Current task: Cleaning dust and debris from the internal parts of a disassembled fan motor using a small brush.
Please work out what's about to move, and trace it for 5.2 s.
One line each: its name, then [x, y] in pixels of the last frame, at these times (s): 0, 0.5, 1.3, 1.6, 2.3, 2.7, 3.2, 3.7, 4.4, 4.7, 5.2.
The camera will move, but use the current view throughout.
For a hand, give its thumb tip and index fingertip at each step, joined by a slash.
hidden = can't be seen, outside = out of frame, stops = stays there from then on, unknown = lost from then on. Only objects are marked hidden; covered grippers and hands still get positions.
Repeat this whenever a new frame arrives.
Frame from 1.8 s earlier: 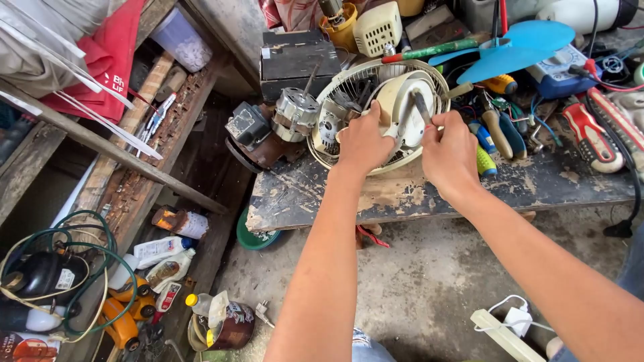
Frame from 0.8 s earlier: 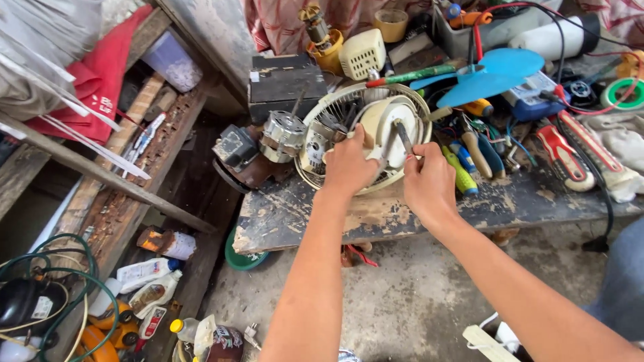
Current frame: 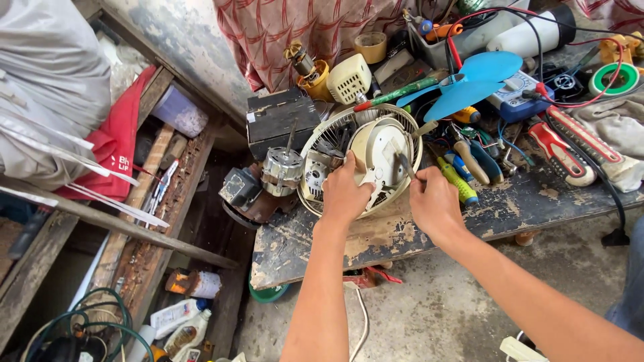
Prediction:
small paintbrush: [409, 169] [397, 160] [380, 179] [393, 166] [389, 155] [384, 135] [379, 144] [388, 142] [383, 140] [381, 121] [389, 127]
round cream plastic fan housing: [383, 152] [380, 152] [372, 157] [376, 155] [371, 156] [369, 153] [368, 154] [367, 157] [366, 152] [372, 152] [372, 153]
left hand: [374, 187]/[351, 155] [373, 187]/[351, 157] [361, 191]/[347, 159] [365, 188]/[353, 158] [350, 175]/[337, 161] [343, 170]/[343, 165] [341, 169]/[335, 163] [335, 166]/[336, 159] [329, 167]/[333, 158] [332, 167]/[340, 162] [332, 171]/[342, 162]
right hand: [415, 186]/[416, 182] [403, 176]/[406, 170] [392, 194]/[392, 188] [401, 182]/[402, 181] [394, 162]/[392, 154] [392, 141]/[390, 133] [388, 153]/[385, 142] [397, 151]/[395, 141] [390, 145]/[386, 142] [381, 126]/[386, 114] [388, 134]/[381, 123]

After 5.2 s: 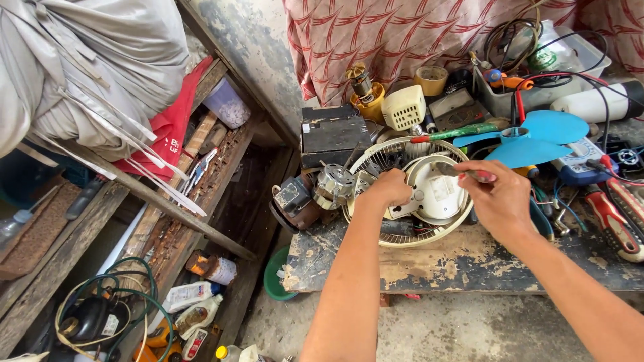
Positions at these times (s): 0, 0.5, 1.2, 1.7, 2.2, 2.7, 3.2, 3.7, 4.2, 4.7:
small paintbrush: [463, 173] [459, 206] [479, 202] [484, 163] [485, 192] [467, 210] [455, 200] [460, 207] [461, 207] [454, 205]
left hand: [396, 200]/[404, 193] [397, 199]/[405, 194] [397, 200]/[407, 194] [397, 201]/[405, 184] [397, 200]/[405, 184] [395, 198]/[407, 195] [405, 194]/[403, 182] [401, 194]/[400, 179] [402, 195]/[402, 178] [397, 196]/[406, 187]
right hand: [461, 179]/[456, 168] [460, 210]/[452, 207] [481, 193]/[474, 201] [486, 165]/[478, 163] [489, 189]/[483, 191] [471, 201]/[467, 206] [462, 199]/[455, 194] [464, 205]/[459, 200] [466, 203]/[462, 197] [458, 203]/[456, 202]

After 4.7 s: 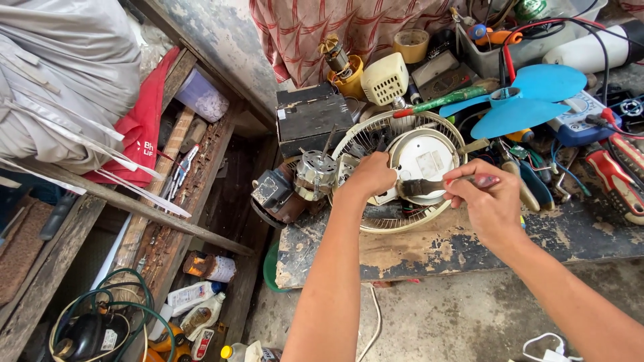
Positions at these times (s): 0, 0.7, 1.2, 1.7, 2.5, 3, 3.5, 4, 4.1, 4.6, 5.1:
small paintbrush: [443, 185] [452, 190] [464, 191] [460, 185] [443, 154] [451, 167] [455, 183] [459, 173] [448, 181] [459, 177] [449, 179]
right hand: [447, 182]/[445, 182] [456, 187]/[454, 187] [471, 183]/[465, 188] [466, 182]/[460, 176] [445, 156]/[445, 147] [454, 165]/[457, 163] [462, 180]/[460, 173] [465, 174]/[459, 166] [454, 183]/[449, 173] [466, 174]/[460, 168] [454, 178]/[448, 170]

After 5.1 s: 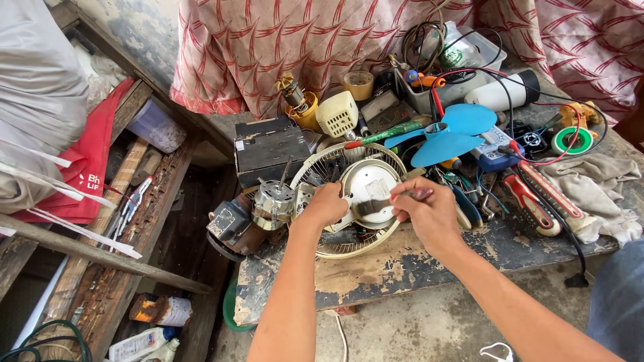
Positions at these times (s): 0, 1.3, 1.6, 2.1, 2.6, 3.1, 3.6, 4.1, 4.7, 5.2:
small paintbrush: [389, 202] [388, 205] [401, 203] [400, 196] [388, 183] [412, 180] [406, 200] [401, 207] [406, 210] [403, 193]
round cream plastic fan housing: [371, 193] [371, 193] [371, 193] [370, 193] [369, 192] [369, 192] [370, 193] [370, 193] [376, 192] [360, 181]
left hand: [340, 209]/[337, 185] [339, 207]/[336, 183] [338, 208]/[336, 184] [340, 208]/[337, 183] [339, 209]/[338, 184] [344, 210]/[339, 186] [341, 210]/[338, 186] [348, 200]/[341, 189] [376, 177]/[350, 160] [353, 174]/[331, 160]
right hand: [393, 201]/[388, 194] [392, 204]/[391, 197] [407, 200]/[406, 194] [408, 192]/[406, 185] [389, 185]/[391, 178] [418, 182]/[414, 177] [409, 200]/[408, 195] [406, 205]/[402, 199] [413, 208]/[408, 202] [407, 193]/[404, 185]

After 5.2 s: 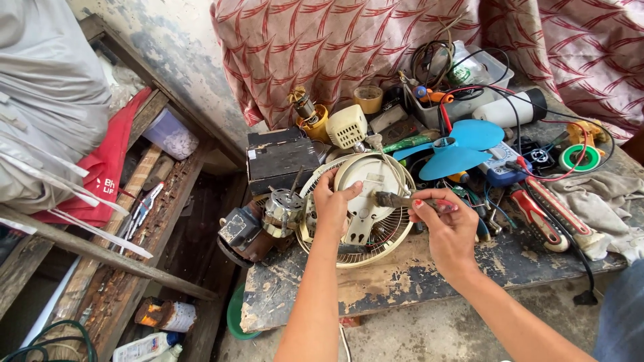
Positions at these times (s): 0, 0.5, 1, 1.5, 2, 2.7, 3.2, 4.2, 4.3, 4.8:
small paintbrush: [412, 203] [404, 182] [429, 183] [409, 210] [420, 201] [408, 173] [422, 178] [423, 207] [413, 215] [404, 217]
right hand: [415, 203]/[412, 195] [408, 183]/[404, 178] [434, 181]/[431, 174] [415, 205]/[411, 199] [427, 197]/[422, 193] [414, 168]/[413, 162] [427, 173]/[425, 168] [429, 204]/[424, 199] [419, 215]/[415, 209] [410, 213]/[407, 209]

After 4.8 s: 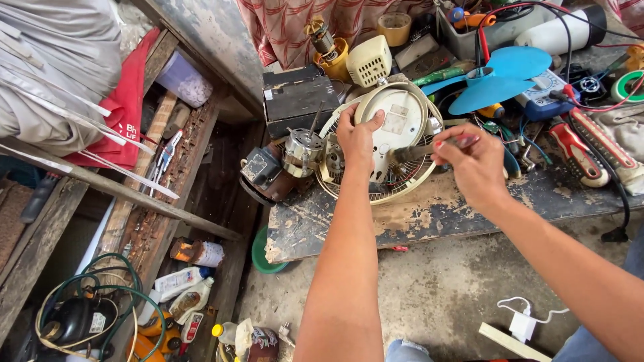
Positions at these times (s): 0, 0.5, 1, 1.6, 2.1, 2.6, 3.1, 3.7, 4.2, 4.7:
small paintbrush: [432, 149] [427, 146] [452, 135] [450, 101] [444, 111] [445, 104] [453, 121] [424, 149] [435, 121] [427, 96]
left hand: [389, 111]/[366, 104] [390, 111]/[367, 104] [392, 114]/[368, 106] [383, 118]/[364, 109] [389, 118]/[368, 108] [389, 119]/[368, 108] [383, 114]/[359, 107] [378, 112]/[353, 108] [373, 114]/[350, 111] [369, 118]/[346, 111]
right hand: [439, 144]/[436, 140] [433, 139]/[429, 135] [461, 129]/[459, 123] [457, 98]/[462, 92] [450, 107]/[453, 101] [453, 99]/[454, 95] [465, 117]/[460, 113] [435, 144]/[429, 139] [442, 115]/[441, 110] [434, 92]/[439, 85]

